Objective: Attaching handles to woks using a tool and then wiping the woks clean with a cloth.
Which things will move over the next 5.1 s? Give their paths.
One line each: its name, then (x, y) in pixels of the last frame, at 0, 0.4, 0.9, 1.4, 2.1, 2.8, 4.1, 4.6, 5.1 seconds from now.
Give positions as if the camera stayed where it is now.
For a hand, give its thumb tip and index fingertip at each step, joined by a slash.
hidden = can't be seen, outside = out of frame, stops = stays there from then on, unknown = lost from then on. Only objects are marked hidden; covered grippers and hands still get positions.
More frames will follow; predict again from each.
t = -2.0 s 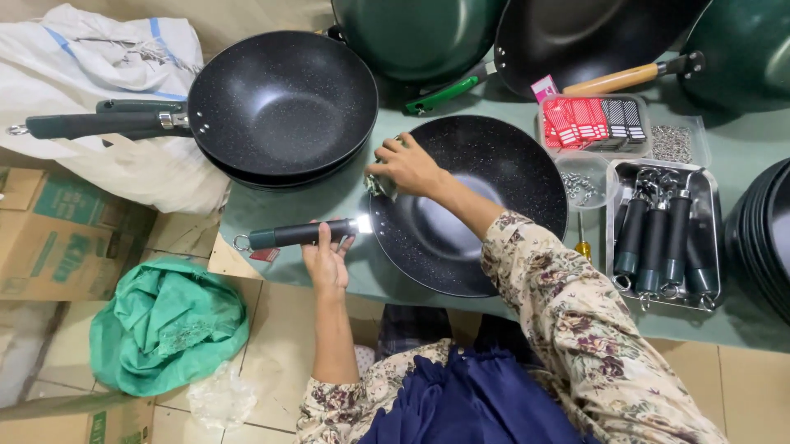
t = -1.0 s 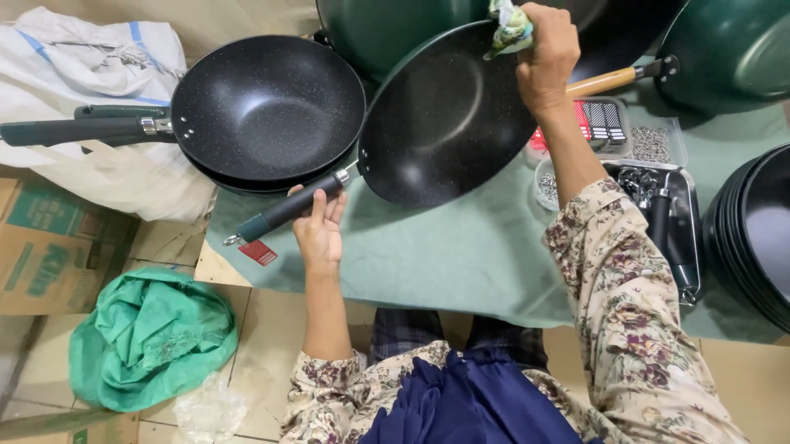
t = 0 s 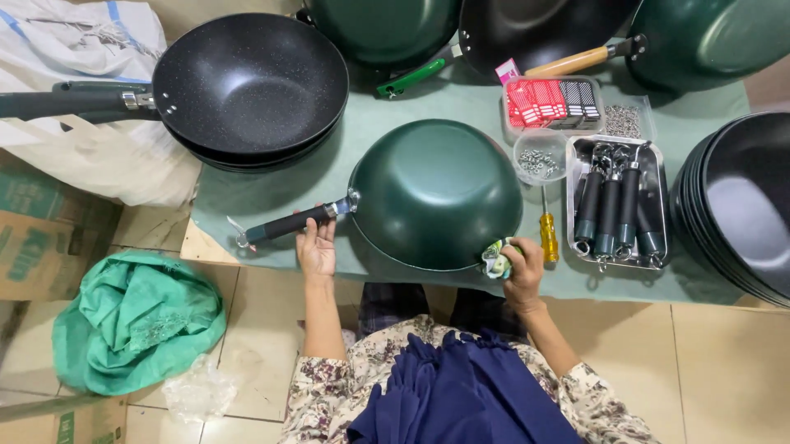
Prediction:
green wok with black handle and red tag: (434, 194) (433, 181) (429, 178) (432, 175) (448, 173) (431, 176) (427, 181) stops
green and white patterned cloth: (497, 259) (497, 232) (372, 160) (266, 214) (265, 219) (424, 188) (390, 111) (433, 144) (441, 127)
left hand: (308, 218)/(300, 212) (310, 208)/(308, 204) (274, 224)/(295, 207) (289, 226)/(305, 214) (298, 227)/(326, 212) (276, 224)/(295, 197) (298, 212)/(295, 199) stops
right hand: (509, 252)/(500, 249) (500, 241)/(505, 212) (372, 178)/(365, 152) (275, 231)/(254, 226) (281, 229)/(260, 228) (423, 204)/(418, 183) (385, 105)/(393, 103) (429, 161)/(422, 147) (415, 136)/(414, 115)

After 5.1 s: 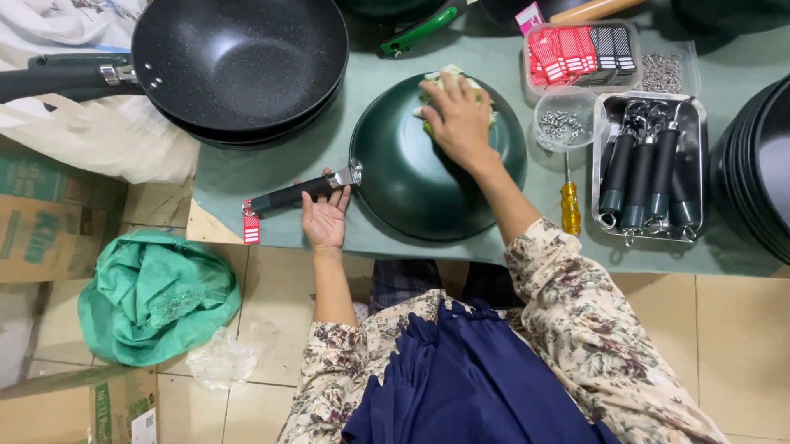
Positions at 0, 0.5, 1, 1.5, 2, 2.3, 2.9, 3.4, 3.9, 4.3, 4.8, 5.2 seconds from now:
green and white patterned cloth: (452, 96) (446, 204) (457, 180) (507, 168) (487, 84) (420, 82) (441, 78) (403, 96) (495, 99) (436, 183) (496, 162) (429, 210)
left hand: (301, 192)/(295, 179) (304, 189)/(300, 177) (305, 190)/(300, 179) (309, 187)/(304, 177) (308, 188)/(304, 178) (309, 187)/(306, 179) (313, 188)/(309, 180) (313, 190)/(309, 181) (316, 191)/(315, 188) (315, 190)/(312, 183) stops
right hand: (423, 108)/(422, 83) (416, 230)/(414, 224) (424, 211)/(421, 197) (488, 179)/(497, 158) (477, 67)/(477, 65) (380, 100)/(387, 94) (392, 77)/(402, 78) (367, 117)/(375, 109) (481, 107)/(483, 89) (407, 218)/(401, 203) (469, 176)/(476, 160) (404, 234)/(398, 228)

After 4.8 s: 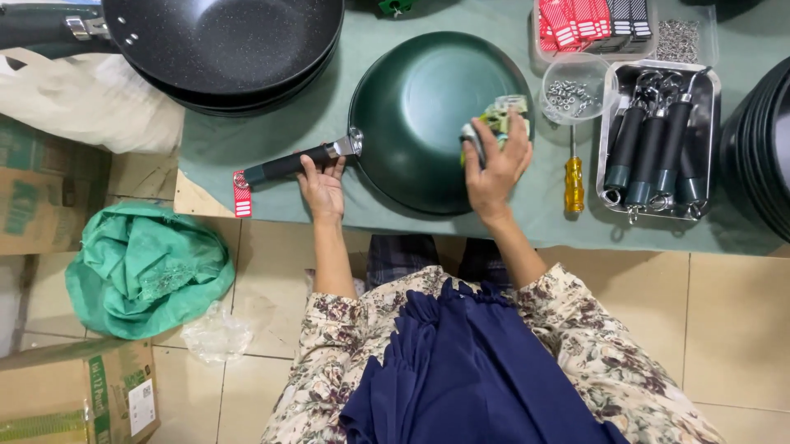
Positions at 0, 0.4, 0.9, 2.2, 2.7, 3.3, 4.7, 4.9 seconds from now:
green wok with black handle and red tag: (441, 122) (442, 124) (440, 123) (443, 122) (448, 121) (450, 125) (462, 131) (467, 118)
green and white patterned cloth: (496, 126) (424, 178) (507, 88) (388, 112) (295, 130) (380, 78) (401, 52) outside
left hand: (301, 156)/(297, 149) (300, 156)/(296, 149) (304, 159)/(301, 151) (296, 157)/(300, 146) (271, 173)/(298, 142) (306, 156)/(309, 151) (314, 182)/(279, 164) (308, 180)/(277, 162)
right hand: (467, 142)/(475, 123) (397, 203)/(391, 196) (492, 100)/(500, 76) (368, 146)/(364, 139) (287, 161)/(277, 154) (362, 110)/(362, 98) (391, 76)/(369, 54) (431, 10)/(421, 2)

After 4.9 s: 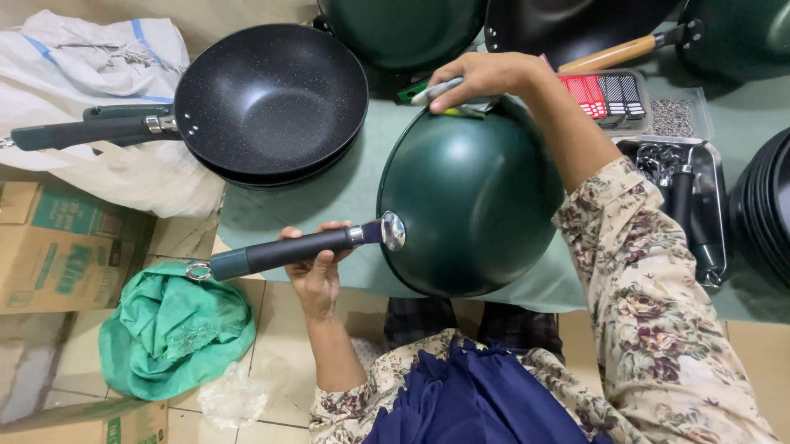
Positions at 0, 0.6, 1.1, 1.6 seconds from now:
green wok with black handle and red tag: (469, 197) (475, 152) (468, 198) (462, 216)
green and white patterned cloth: (452, 99) (548, 53) (547, 225) (518, 286)
left hand: (327, 252)/(301, 236) (314, 216)/(295, 198) (311, 219)/(296, 205) (318, 229)/(307, 215)
right hand: (435, 112)/(427, 104) (525, 47)/(559, 66) (523, 240)/(535, 213) (504, 288)/(496, 261)

